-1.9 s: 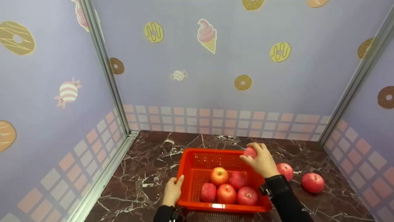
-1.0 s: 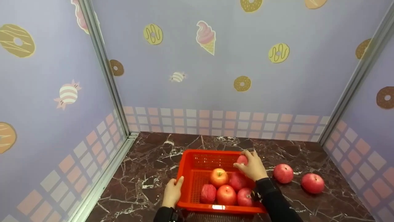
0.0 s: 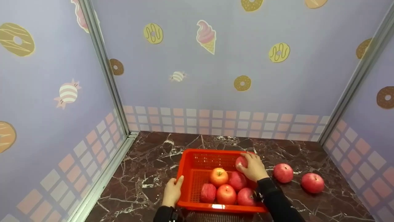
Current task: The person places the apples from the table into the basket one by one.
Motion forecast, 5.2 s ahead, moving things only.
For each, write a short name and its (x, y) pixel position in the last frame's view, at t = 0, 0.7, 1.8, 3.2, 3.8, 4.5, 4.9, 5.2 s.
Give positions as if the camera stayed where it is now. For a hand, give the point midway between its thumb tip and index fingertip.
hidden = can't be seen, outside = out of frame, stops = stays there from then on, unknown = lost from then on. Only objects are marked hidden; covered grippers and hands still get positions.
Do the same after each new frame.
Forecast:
right hand: (237, 157) (237, 156) (237, 156) (256, 144) (274, 146) (279, 155) (278, 159) (277, 163)

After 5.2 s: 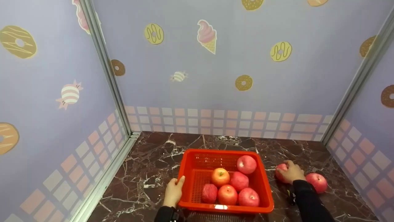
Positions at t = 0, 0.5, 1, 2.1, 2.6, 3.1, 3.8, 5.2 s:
red apple: (284, 173) (284, 175) (283, 176) (284, 176) (284, 176) (283, 171) (278, 155) (232, 152)
right hand: (279, 163) (276, 169) (275, 169) (278, 168) (278, 168) (277, 163) (272, 145) (224, 145)

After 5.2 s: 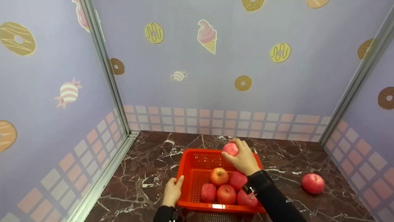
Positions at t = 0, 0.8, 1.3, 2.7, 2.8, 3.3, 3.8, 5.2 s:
red apple: (232, 152) (214, 167) (208, 171) (202, 180) stops
right hand: (223, 145) (206, 163) (199, 168) (193, 178) (193, 179) (193, 179) (191, 176) (197, 167)

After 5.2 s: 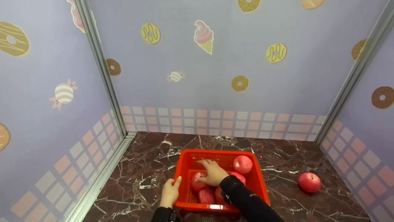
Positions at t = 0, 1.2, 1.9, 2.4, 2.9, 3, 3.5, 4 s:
right hand: (194, 168) (232, 144) (256, 144) (278, 151) (295, 161) (297, 162) (295, 166) (295, 173)

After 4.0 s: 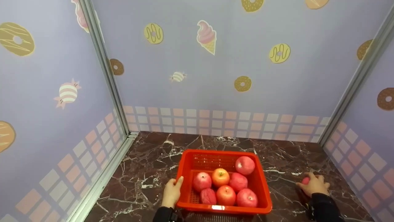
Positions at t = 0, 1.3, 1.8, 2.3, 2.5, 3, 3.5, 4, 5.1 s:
red apple: (310, 185) (314, 188) (313, 187) (312, 184) (310, 182) (301, 174) (287, 168) (268, 166) hidden
right hand: (298, 175) (307, 177) (307, 176) (305, 173) (303, 171) (293, 165) (280, 159) (261, 158) unknown

